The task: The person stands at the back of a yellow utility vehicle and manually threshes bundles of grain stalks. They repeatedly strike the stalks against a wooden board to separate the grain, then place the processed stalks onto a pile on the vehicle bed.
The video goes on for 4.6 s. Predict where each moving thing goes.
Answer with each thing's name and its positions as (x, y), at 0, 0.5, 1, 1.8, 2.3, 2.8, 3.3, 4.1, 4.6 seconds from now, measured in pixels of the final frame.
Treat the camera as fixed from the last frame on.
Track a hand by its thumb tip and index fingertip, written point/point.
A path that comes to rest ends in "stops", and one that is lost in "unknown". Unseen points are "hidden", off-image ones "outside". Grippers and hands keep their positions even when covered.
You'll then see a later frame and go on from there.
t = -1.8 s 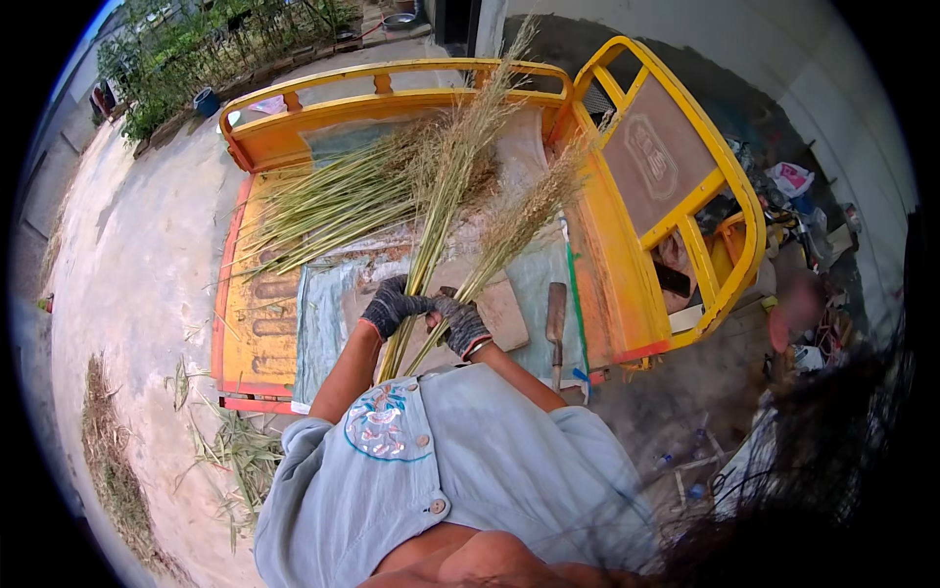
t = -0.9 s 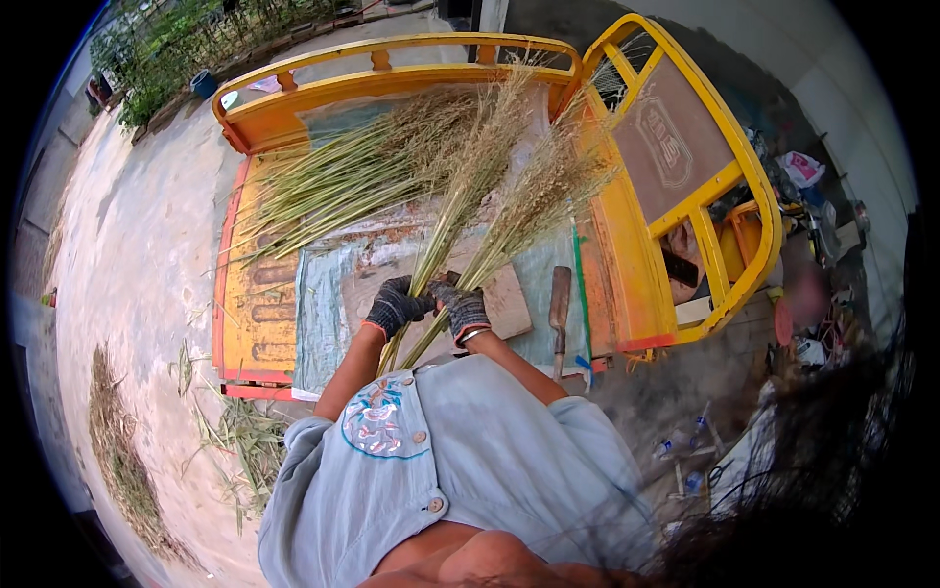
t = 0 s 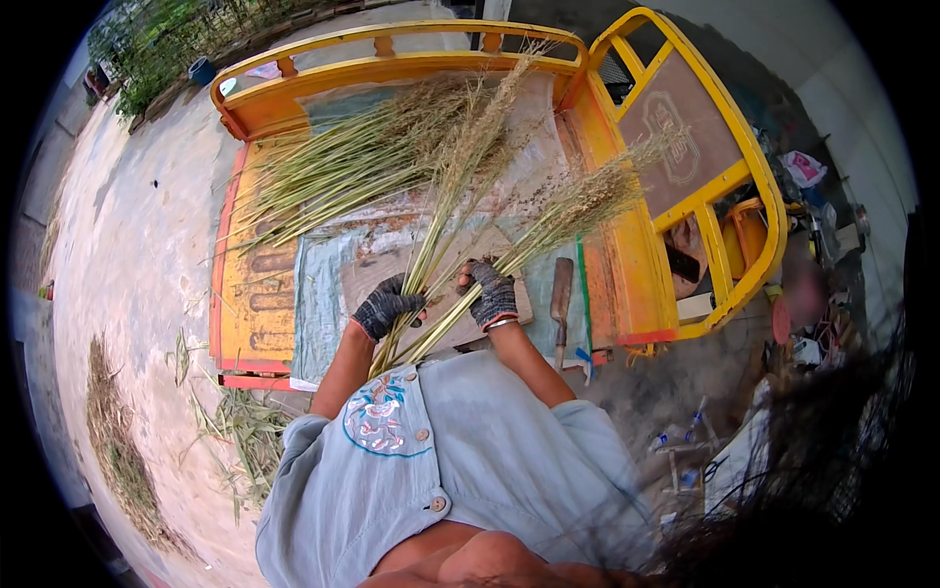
bundle of grain stalks: (463, 247) (463, 239) (472, 248) (496, 248) (506, 245) (499, 246) stops
left hand: (422, 298)/(425, 293) (436, 283)/(432, 271) (433, 315)/(430, 308) (443, 305)/(444, 304) (448, 301)/(452, 305) (445, 303)/(447, 302) (439, 296)/(442, 293) (441, 300)/(442, 300) (456, 299)/(444, 300)
right hand: (471, 264)/(474, 266) (433, 280)/(433, 283) (465, 267)/(470, 272) (471, 266)/(465, 264) (475, 269)/(464, 262) (459, 267)/(456, 264) (465, 278)/(459, 270) (467, 267)/(460, 265) (453, 282)/(452, 277)

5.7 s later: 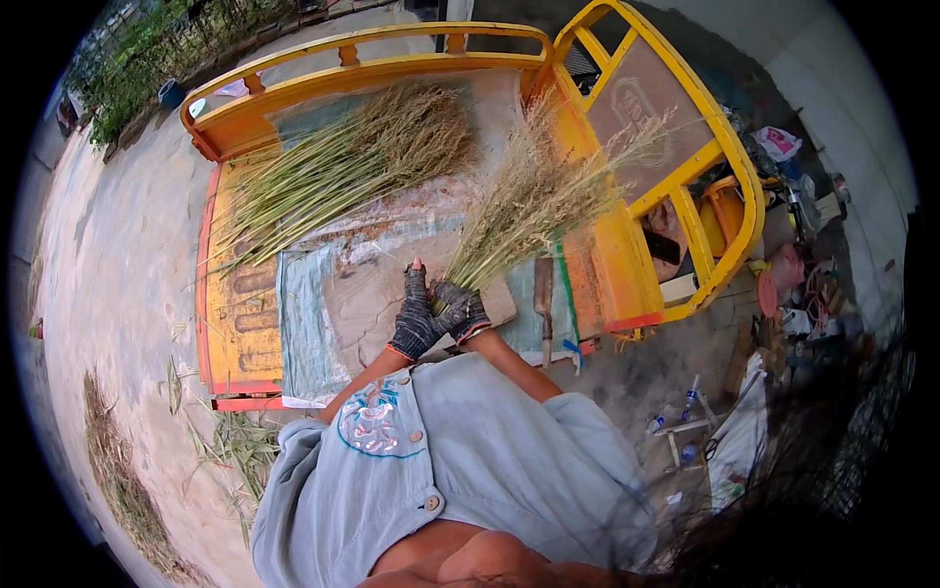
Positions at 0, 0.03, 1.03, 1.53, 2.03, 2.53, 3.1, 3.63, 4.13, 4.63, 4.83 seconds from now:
bundle of grain stalks: (485, 256) (487, 254) (396, 329) (386, 348) (382, 363) (385, 364) (389, 368) (392, 356) stops
cleaver with wooden handle: (543, 301) (543, 301) (543, 301) (545, 293) (533, 300) (463, 287) (445, 269) (445, 281) (507, 255) (465, 287) (505, 253)
left hand: (461, 310)/(417, 261) (460, 315)/(423, 268) (378, 377)/(370, 374) (376, 402)/(361, 398) (386, 404)/(375, 405) (385, 399)/(377, 400) (389, 405)/(383, 402) (386, 387)/(372, 385) (359, 392)/(357, 392) stops
right hand: (432, 302)/(429, 290) (436, 296)/(434, 287) (466, 346)/(470, 348) (534, 318)/(547, 309) (516, 312)/(517, 308) (455, 298)/(456, 300) (444, 267)/(444, 280) (441, 312)/(450, 311) (504, 277)/(512, 280) (468, 310)/(476, 311) (496, 276)/(506, 280)

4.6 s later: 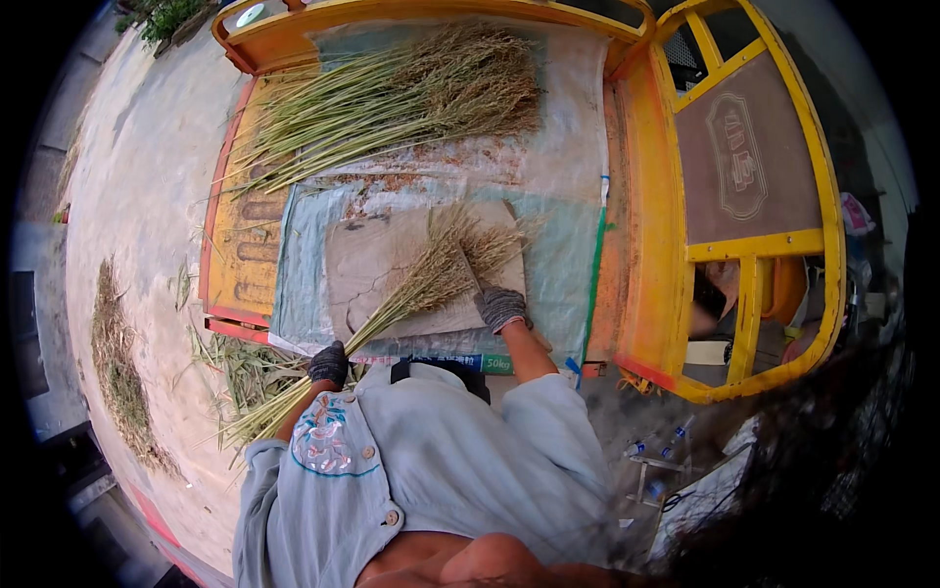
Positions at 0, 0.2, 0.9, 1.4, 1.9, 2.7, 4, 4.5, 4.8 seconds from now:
bundle of grain stalks: (382, 318) (384, 315) (334, 341) (372, 317) (386, 331) (377, 334) (357, 328) (368, 312) (380, 321)
cleaver with wooden handle: (476, 276) (531, 250) (509, 261) (507, 276) (403, 321) (410, 330) (468, 279) (427, 310) (427, 318)
left hand: (339, 355)/(337, 355) (339, 354)/(338, 353) (290, 400)/(285, 393) (335, 359)/(331, 343) (367, 374)/(357, 370) (348, 362)/(341, 364) (318, 347)/(317, 348) (337, 341)/(335, 328) (351, 355)/(347, 343)
right hand: (476, 296)/(486, 296) (518, 268)/(527, 273) (506, 278)/(517, 283) (491, 298)/(502, 297) (405, 344)/(416, 332) (419, 329)/(428, 322) (467, 296)/(478, 300) (434, 331)/(445, 328) (435, 337)/(444, 332)

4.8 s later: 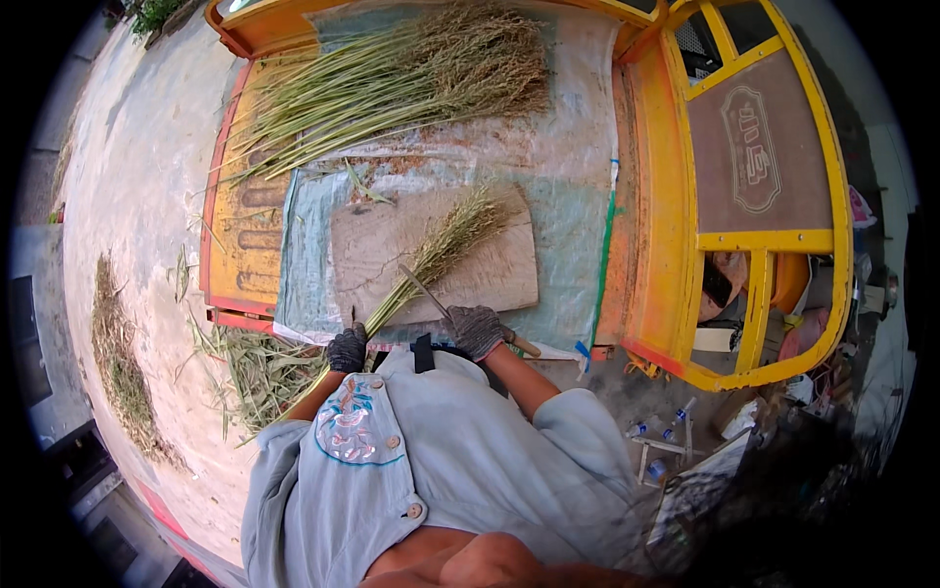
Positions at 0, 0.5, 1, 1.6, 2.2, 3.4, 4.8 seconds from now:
cleaver with wooden handle: (438, 304) (434, 299) (488, 232) (489, 243) (448, 274) (453, 293) (436, 318)
left hand: (358, 341)/(354, 329) (390, 351)/(384, 349) (366, 338)/(359, 339) (343, 326)/(343, 328) (344, 324)/(343, 324) (374, 333)/(370, 309) (386, 337)/(370, 337)
right hand: (446, 323)/(454, 318) (439, 311)/(448, 306) (487, 253)/(499, 258) (489, 265)/(499, 266) (455, 292)/(466, 293) (456, 314)/(466, 311) (444, 316)/(454, 310)

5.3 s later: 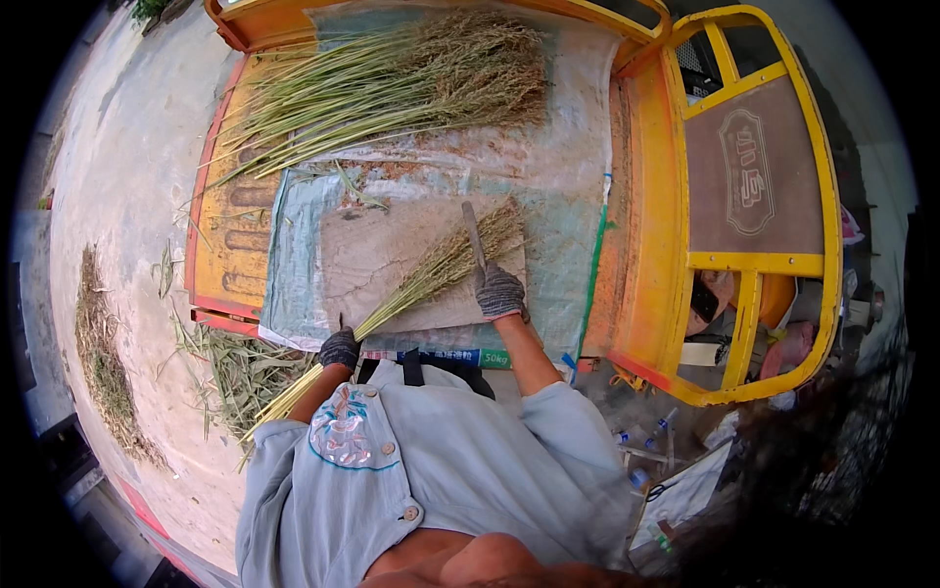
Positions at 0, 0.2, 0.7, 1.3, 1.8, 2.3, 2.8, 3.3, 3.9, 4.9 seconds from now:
bundle of grain stalks: (385, 312) (380, 310) (375, 313) (387, 326) (389, 325) (374, 314) (383, 319) (404, 329) (398, 327) (374, 344)
cleaver with wooden handle: (479, 251) (441, 286) (402, 310) (438, 294) (411, 317) (526, 266) (468, 281) (468, 277) (432, 309) (484, 277)
left hand: (357, 339)/(350, 338) (343, 334)/(341, 333) (337, 328)/(335, 325) (358, 355)/(352, 335) (364, 341)/(358, 335) (346, 335)/(342, 333) (366, 351)/(359, 345) (395, 356)/(393, 348) (358, 389)/(353, 376) (305, 428)/(297, 416)
right hand: (477, 277)/(489, 277) (451, 299)/(461, 299) (414, 316)/(424, 311) (445, 314)/(458, 310) (424, 333)/(434, 328) (515, 282)/(524, 285) (474, 296)/(484, 295) (470, 299)/(482, 293) (449, 320)/(457, 313) (483, 299)/(493, 298)

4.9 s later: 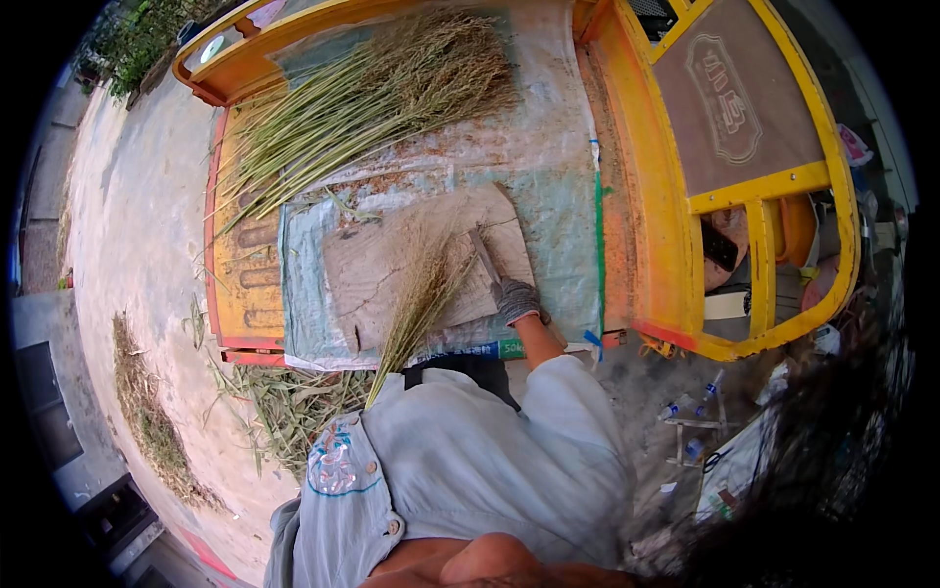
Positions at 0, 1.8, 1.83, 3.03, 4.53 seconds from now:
bundle of grain stalks: (394, 353) (397, 340) (396, 339) (425, 289) (436, 300)
cleaver with wooden handle: (489, 268) (496, 258) (507, 249) (470, 269) (432, 280)
left hand: (337, 442)/(329, 433) (376, 365)/(372, 359) (376, 365)/(372, 360) (425, 339)/(420, 338) (427, 343)/(421, 336)
right hand: (492, 289)/(503, 287) (499, 272)/(509, 274) (507, 265)/(518, 268) (465, 282)/(475, 277) (434, 312)/(443, 294)

